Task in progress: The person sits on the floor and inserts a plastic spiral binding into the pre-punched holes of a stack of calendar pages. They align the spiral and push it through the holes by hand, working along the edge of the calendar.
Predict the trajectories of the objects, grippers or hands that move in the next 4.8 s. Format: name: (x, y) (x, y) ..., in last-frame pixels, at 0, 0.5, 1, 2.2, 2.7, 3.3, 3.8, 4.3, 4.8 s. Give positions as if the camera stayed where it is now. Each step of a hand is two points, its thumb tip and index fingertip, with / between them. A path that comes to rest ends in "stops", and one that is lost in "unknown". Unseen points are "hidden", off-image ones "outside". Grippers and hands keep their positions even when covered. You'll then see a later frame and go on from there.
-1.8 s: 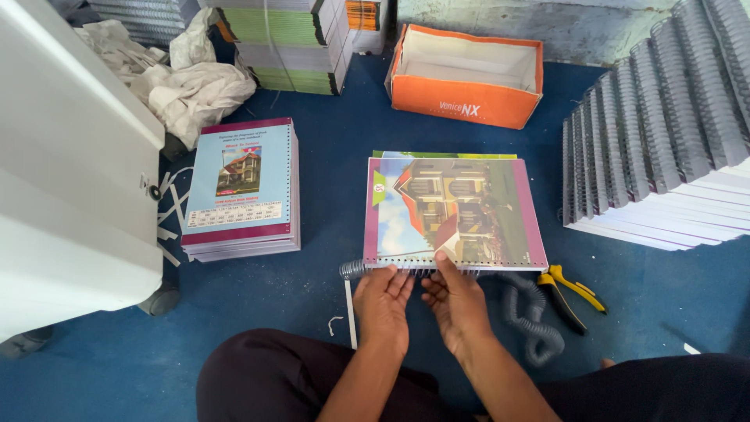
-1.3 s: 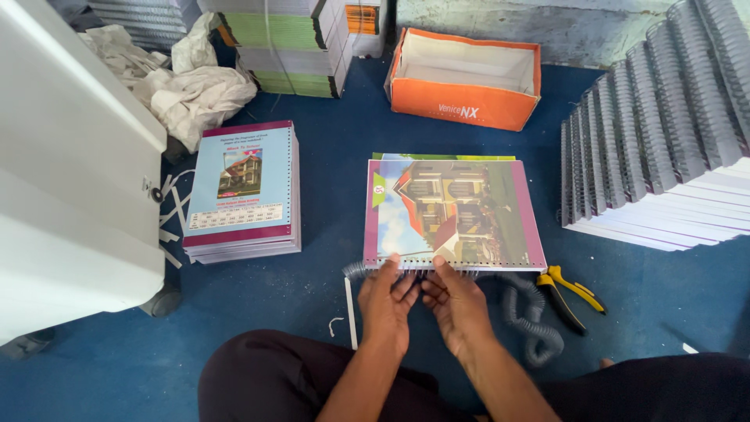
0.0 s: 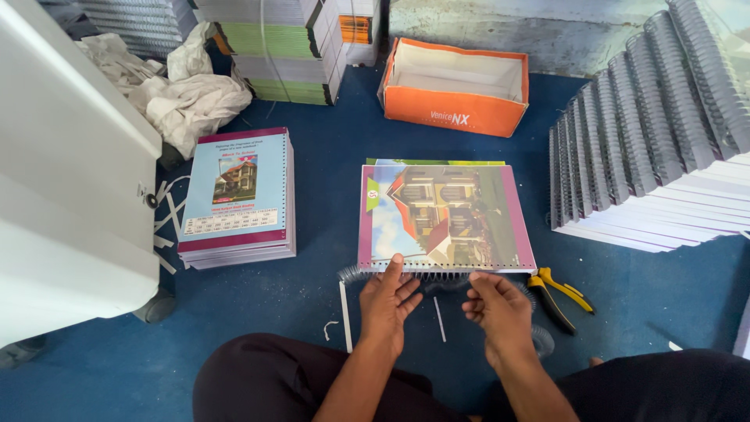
left hand: (396, 258)/(403, 269) (387, 258)/(395, 268) (382, 263)/(382, 269) (401, 264)/(394, 274) (380, 265)/(382, 270) (378, 260)/(379, 276) (380, 260)/(383, 276) (381, 263)/(384, 274) (383, 264)/(385, 270)
right hand: (473, 276)/(474, 280) (474, 267)/(461, 272) (466, 269)/(460, 263) (440, 271)/(434, 268) (441, 271)/(432, 272) (448, 272)/(436, 271) (473, 285)/(471, 283) (479, 279)/(476, 279) (480, 271)/(466, 277)

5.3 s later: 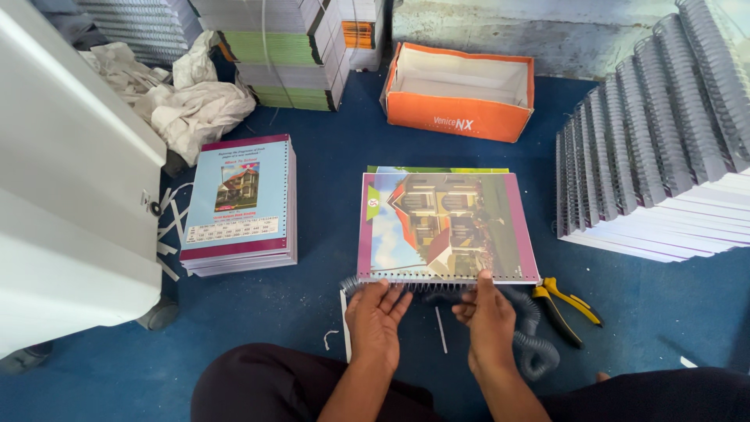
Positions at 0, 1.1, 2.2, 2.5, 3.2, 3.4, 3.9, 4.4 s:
left hand: (383, 282)/(381, 280) (404, 282)/(399, 276) (381, 268)/(385, 278) (396, 276)/(395, 280) (386, 269)/(387, 282) (380, 266)/(387, 281) (380, 267)/(386, 283) (386, 268)/(391, 276)
right hand: (487, 274)/(469, 290) (457, 271)/(450, 282) (449, 278)/(449, 283) (449, 280)/(444, 277) (460, 280)/(451, 276) (480, 285)/(472, 284) (492, 290)/(490, 288) (489, 275)/(482, 281)

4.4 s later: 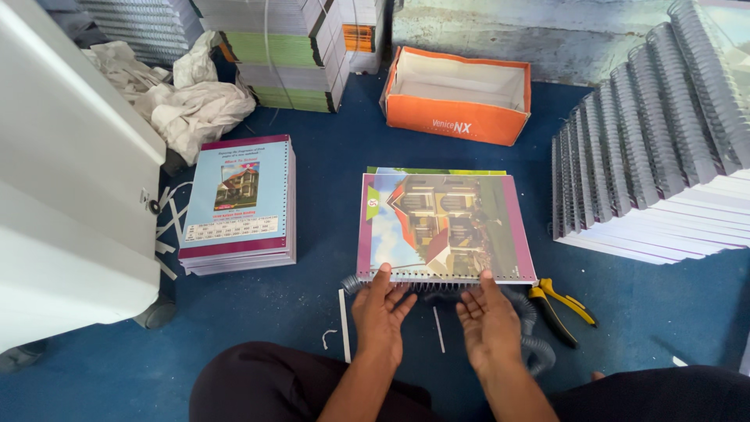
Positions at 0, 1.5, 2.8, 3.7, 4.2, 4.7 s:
left hand: (385, 267)/(390, 275) (400, 276)/(395, 279) (401, 277)/(398, 279) (410, 271)/(408, 287) (410, 272)/(409, 286) (394, 277)/(393, 274)
right hand: (487, 276)/(479, 282) (471, 273)/(460, 272) (466, 275)/(459, 281) (485, 292)/(488, 293) (488, 284)/(495, 286) (493, 273)/(483, 283)

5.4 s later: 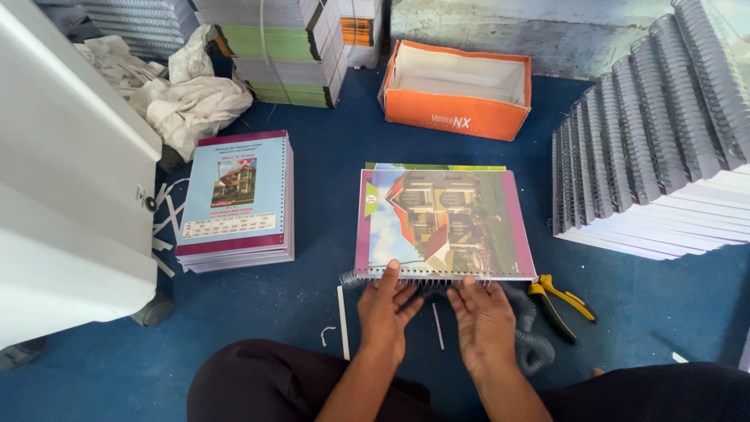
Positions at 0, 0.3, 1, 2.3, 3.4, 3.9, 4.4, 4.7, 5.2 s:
left hand: (394, 267)/(396, 274) (400, 273)/(395, 275) (379, 272)/(379, 280) (400, 268)/(395, 279) (397, 266)/(400, 280) (397, 266)/(399, 279) (389, 266)/(398, 271) (378, 266)/(390, 268) (382, 275)/(382, 273)
right hand: (472, 280)/(473, 274) (473, 269)/(461, 273) (449, 277)/(443, 276) (463, 279)/(455, 276) (497, 287)/(498, 286) (499, 279)/(500, 282) (499, 268)/(488, 283) (499, 268)/(486, 282) (498, 272)/(482, 277)

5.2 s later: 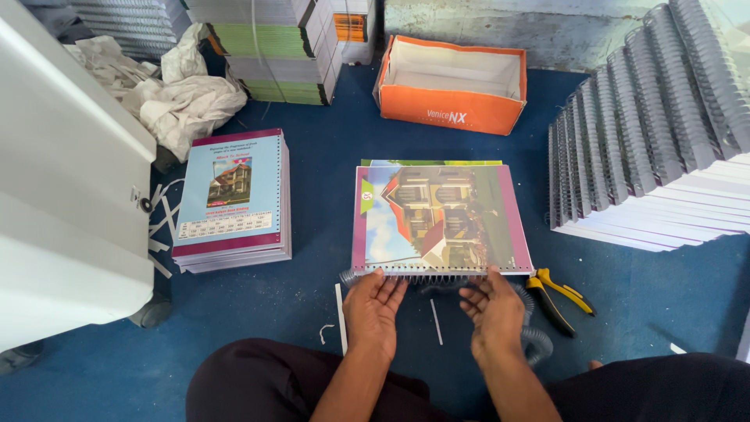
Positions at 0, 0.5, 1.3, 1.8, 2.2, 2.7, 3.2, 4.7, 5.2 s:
left hand: (378, 272)/(378, 270) (383, 265)/(381, 274) (397, 265)/(404, 269) (370, 260)/(374, 272) (401, 271)/(395, 267) (373, 267)/(384, 266) (364, 257)/(360, 269) (392, 264)/(387, 262) (402, 275)/(396, 264)
right hand: (494, 267)/(479, 272) (471, 270)/(472, 261) (454, 269)/(455, 265) (455, 270)/(457, 264) (459, 261)/(458, 270) (463, 262)/(463, 270) (471, 270)/(480, 269) (502, 265)/(495, 273) (504, 259)/(482, 268)

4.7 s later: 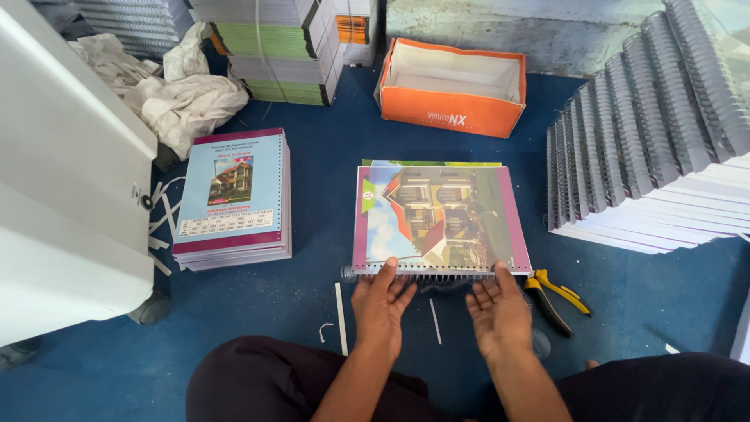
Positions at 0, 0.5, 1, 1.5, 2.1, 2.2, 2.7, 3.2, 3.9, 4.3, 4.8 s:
left hand: (393, 262)/(388, 261) (403, 273)/(396, 263) (405, 269)/(398, 265) (396, 264)/(402, 270) (375, 262)/(366, 271) (375, 256)/(367, 269) (412, 269)/(392, 262) (376, 271)/(358, 268) (372, 260)/(362, 271) (415, 273)/(395, 263) (415, 266)/(399, 268)
right hand: (500, 265)/(494, 273) (503, 259)/(481, 268) (475, 264)/(473, 270) (448, 273)/(456, 269) (458, 271)/(461, 261) (456, 273)/(462, 262) (458, 271)/(458, 267) (468, 266)/(460, 269) (478, 273)/(472, 270) (493, 273)/(486, 273) (507, 279)/(506, 279)

